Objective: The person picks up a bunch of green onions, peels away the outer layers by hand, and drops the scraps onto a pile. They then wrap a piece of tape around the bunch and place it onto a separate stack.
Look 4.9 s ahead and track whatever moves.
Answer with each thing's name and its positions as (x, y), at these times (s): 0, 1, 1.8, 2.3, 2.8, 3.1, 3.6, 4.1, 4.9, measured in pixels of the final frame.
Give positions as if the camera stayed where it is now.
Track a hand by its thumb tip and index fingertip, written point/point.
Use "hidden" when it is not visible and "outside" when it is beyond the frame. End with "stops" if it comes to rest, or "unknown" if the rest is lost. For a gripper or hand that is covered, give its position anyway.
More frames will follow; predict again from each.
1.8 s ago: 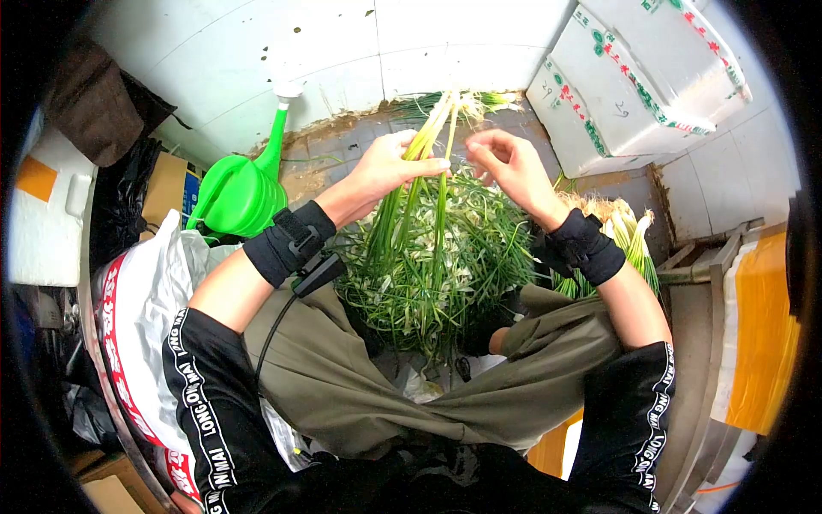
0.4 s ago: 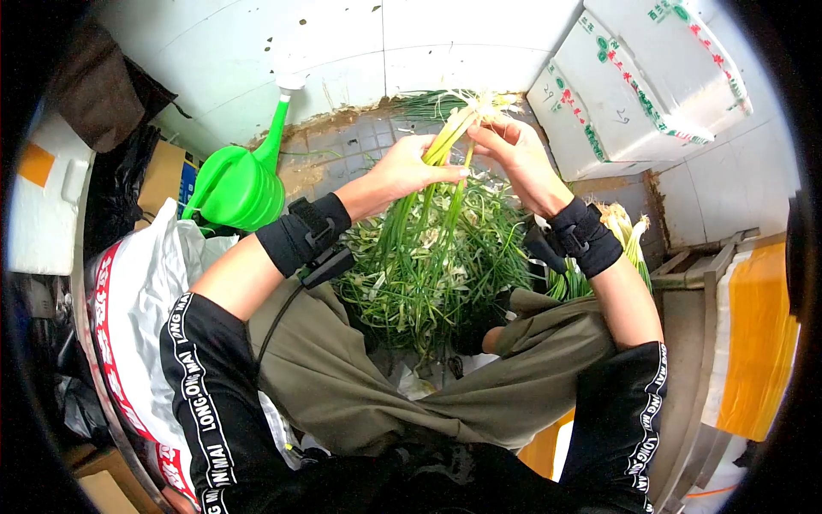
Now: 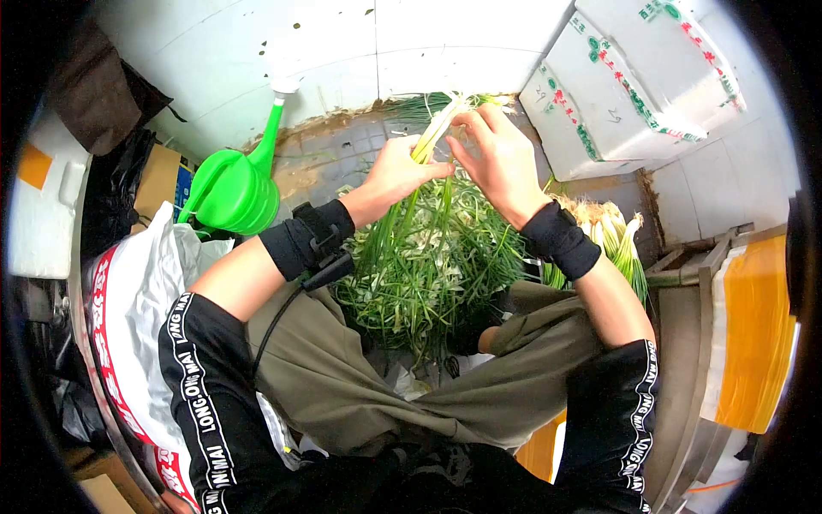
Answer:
bunch of green onions: (411, 180) (436, 174) (432, 179) (448, 181) (439, 184) (435, 188) (435, 186) (430, 188) (416, 169)
left hand: (453, 166)/(439, 160) (462, 148)/(460, 144) (461, 163)/(454, 151) (463, 167)/(462, 173) (461, 165)/(463, 171) (459, 174)/(453, 177) (457, 165)/(455, 167) (460, 175)/(451, 183) (429, 146)/(447, 141)
right hand: (456, 138)/(465, 124) (462, 108)/(471, 104) (474, 132)/(476, 123) (503, 130)/(508, 130) (474, 150)/(484, 138) (474, 138)/(480, 142) (486, 130)/(493, 135) (491, 120)/(498, 116) (477, 182)/(471, 163)

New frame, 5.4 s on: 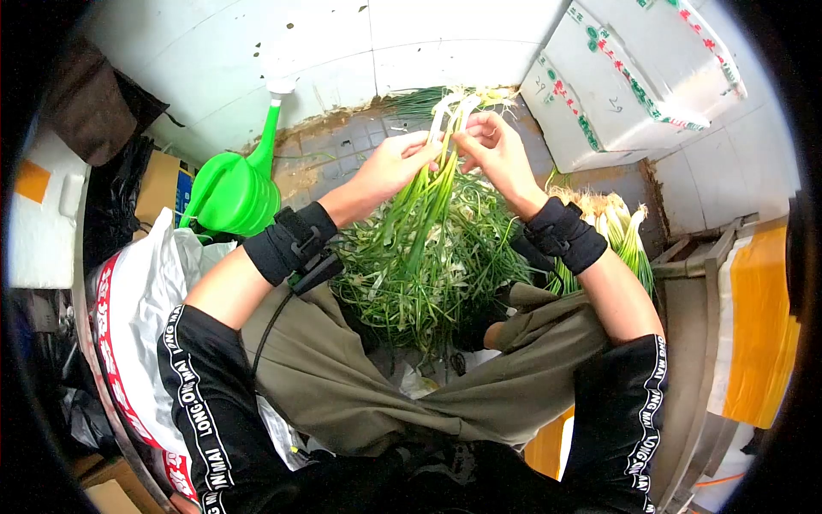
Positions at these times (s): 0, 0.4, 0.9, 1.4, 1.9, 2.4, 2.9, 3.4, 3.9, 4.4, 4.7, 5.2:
bunch of green onions: (430, 177) (427, 173) (433, 173) (430, 173) (425, 177) (421, 177) (424, 178) (418, 179) (424, 178) (418, 175) (417, 179) (415, 172)
left hand: (443, 144)/(451, 138) (433, 132)/(442, 140) (445, 135)/(447, 138) (441, 138)/(443, 138) (447, 142)/(446, 143) (448, 143)/(442, 142) (447, 141)/(447, 143) (447, 150)/(443, 147) (449, 141)/(449, 140) (448, 152)/(441, 150) (448, 141)/(447, 144) (450, 129)/(448, 134)
right hand: (456, 132)/(464, 125) (460, 129)/(461, 117) (466, 122)/(475, 108) (457, 131)/(459, 130) (475, 123)/(473, 123) (470, 121)/(477, 122) (495, 105)/(502, 98) (487, 120)/(493, 118) (503, 108)/(510, 105) (484, 117)/(496, 120) (496, 111)/(505, 112) (500, 97)/(505, 99)

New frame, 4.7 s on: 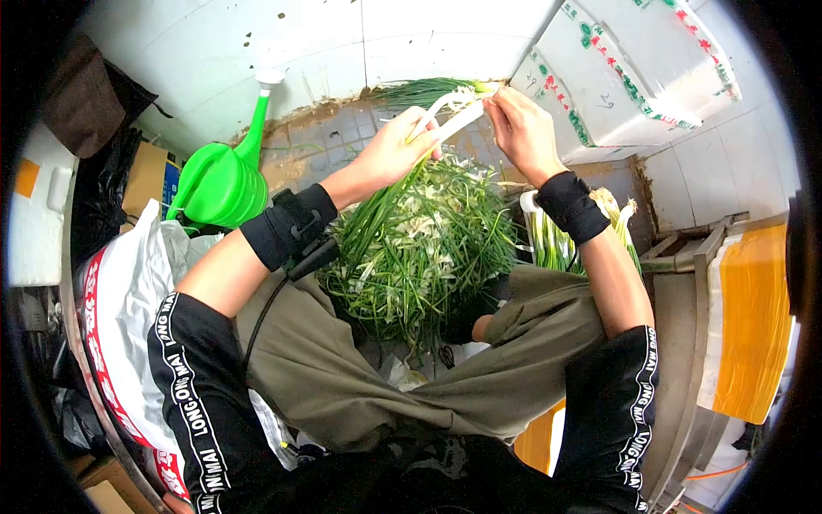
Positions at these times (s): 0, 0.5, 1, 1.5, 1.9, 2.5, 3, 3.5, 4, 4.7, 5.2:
bunch of green onions: (407, 168) (405, 162) (387, 161) (406, 156) (418, 166) (417, 163) (417, 168) (413, 169) (404, 164) (410, 165) (400, 165)
left hand: (440, 131)/(438, 134) (442, 119)/(440, 124) (410, 124)/(411, 128) (419, 124)/(427, 136) (403, 114)/(420, 125) (433, 125)/(447, 134) (441, 134)/(455, 140) (440, 140)/(452, 146) (441, 132)/(437, 136) (447, 145)/(444, 147) (439, 140)/(439, 140)
right hand: (488, 101)/(497, 103) (492, 89)/(497, 90) (484, 171)/(501, 153) (456, 135)/(447, 135) (461, 120)/(458, 107) (462, 109)/(475, 99) (474, 109)/(486, 111) (470, 104)/(485, 109) (492, 95)/(503, 99) (477, 111)/(480, 119) (495, 113)/(501, 117)

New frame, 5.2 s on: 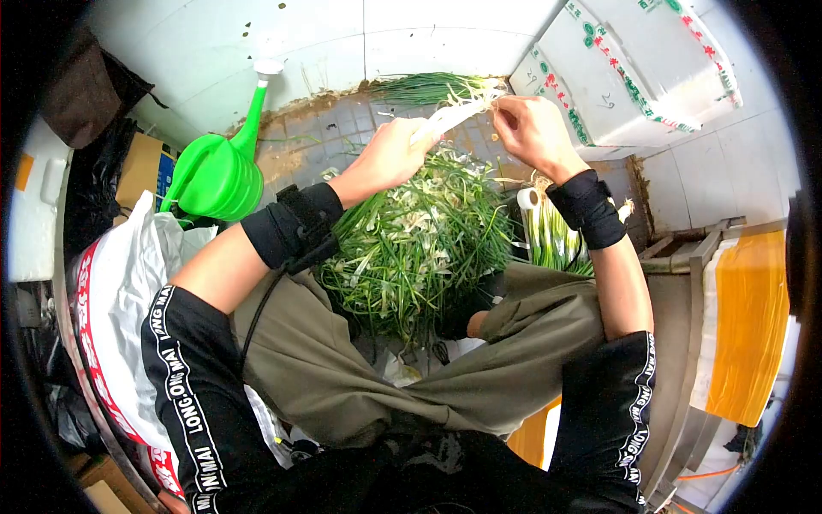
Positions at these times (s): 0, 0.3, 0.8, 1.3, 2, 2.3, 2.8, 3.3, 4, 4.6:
bunch of green onions: (399, 159) (389, 163) (405, 150) (409, 148) (418, 153) (411, 156) (407, 160) (412, 153) stops
left hand: (440, 134)/(440, 135) (422, 139)/(431, 139) (425, 115)/(441, 111) (422, 103)/(435, 107) (431, 112)/(443, 112) (433, 122)/(442, 121) (436, 126)/(446, 134) (423, 101)/(441, 106) (384, 85)/(393, 82) (433, 99)/(439, 97)
right hand: (498, 109)/(503, 113) (506, 136)/(518, 134) (477, 176)/(486, 166) (462, 161)/(473, 151) (436, 141)/(443, 138) (446, 144)/(448, 142) (531, 75)/(535, 76) (444, 144)/(441, 140) (472, 110)/(455, 104) (439, 128)/(436, 124)

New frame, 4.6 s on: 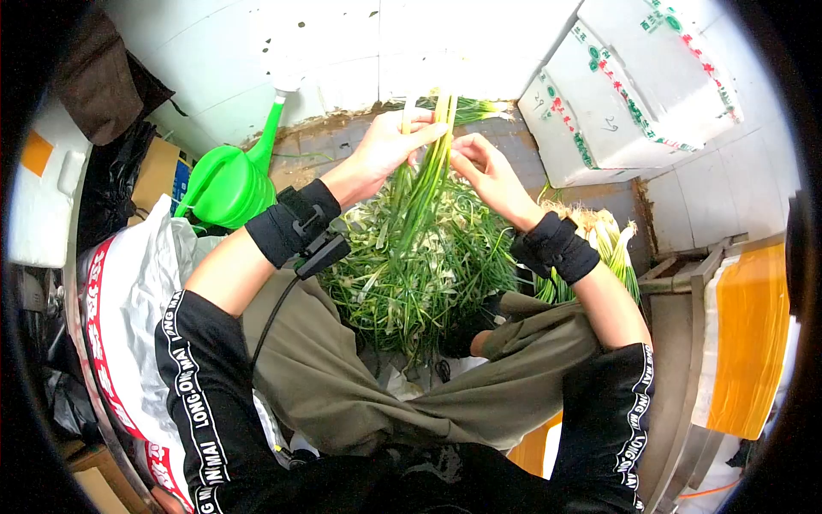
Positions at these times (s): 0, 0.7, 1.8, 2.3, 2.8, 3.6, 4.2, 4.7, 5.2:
bunch of green onions: (428, 171) (428, 173) (423, 172) (426, 174) (435, 181) (409, 176) (413, 173) stops
left hand: (445, 124)/(450, 122) (448, 136)/(448, 118) (439, 130)/(454, 129) (443, 134)/(453, 132) (459, 161)/(468, 159) (426, 128)/(434, 128) (425, 108)/(433, 116) (425, 111)/(440, 119) (428, 115)/(439, 122)
right hand: (450, 151)/(447, 147) (454, 143)/(457, 136) (480, 141)/(483, 135) (452, 144)/(465, 131) (497, 109)/(508, 113) (476, 193)/(475, 174) (457, 151)/(459, 145) (461, 139)/(451, 130) (484, 173)/(481, 159)

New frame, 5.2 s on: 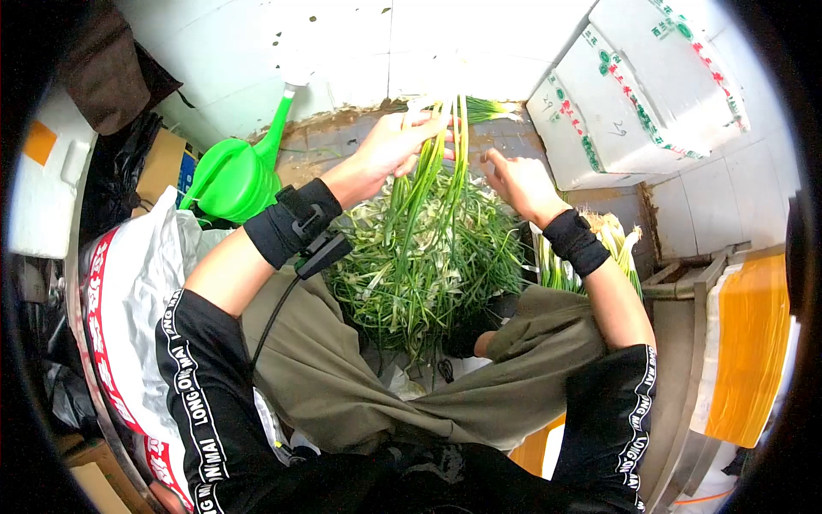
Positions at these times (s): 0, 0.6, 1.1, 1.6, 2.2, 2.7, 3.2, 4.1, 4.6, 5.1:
bunch of green onions: (430, 171) (439, 179) (439, 178) (444, 178) (446, 183) (440, 191) (440, 187) (432, 190) (424, 182) (424, 173)
left hand: (442, 113)/(452, 121) (459, 132)/(460, 125) (464, 133)/(469, 134) (484, 153)/(483, 143) (479, 153)/(478, 154) (471, 176)/(467, 170) (473, 168)/(471, 161) (465, 173)/(458, 159) (450, 167)/(446, 153) (457, 139)/(460, 141)
right hand: (494, 173)/(492, 160) (471, 159)/(475, 147) (503, 116)/(508, 113) (501, 111)/(504, 109) (487, 138)/(494, 119) (507, 115)/(520, 112) (502, 127)/(516, 114) (507, 121)/(518, 119) (522, 152)/(536, 138) (492, 196)/(488, 170)

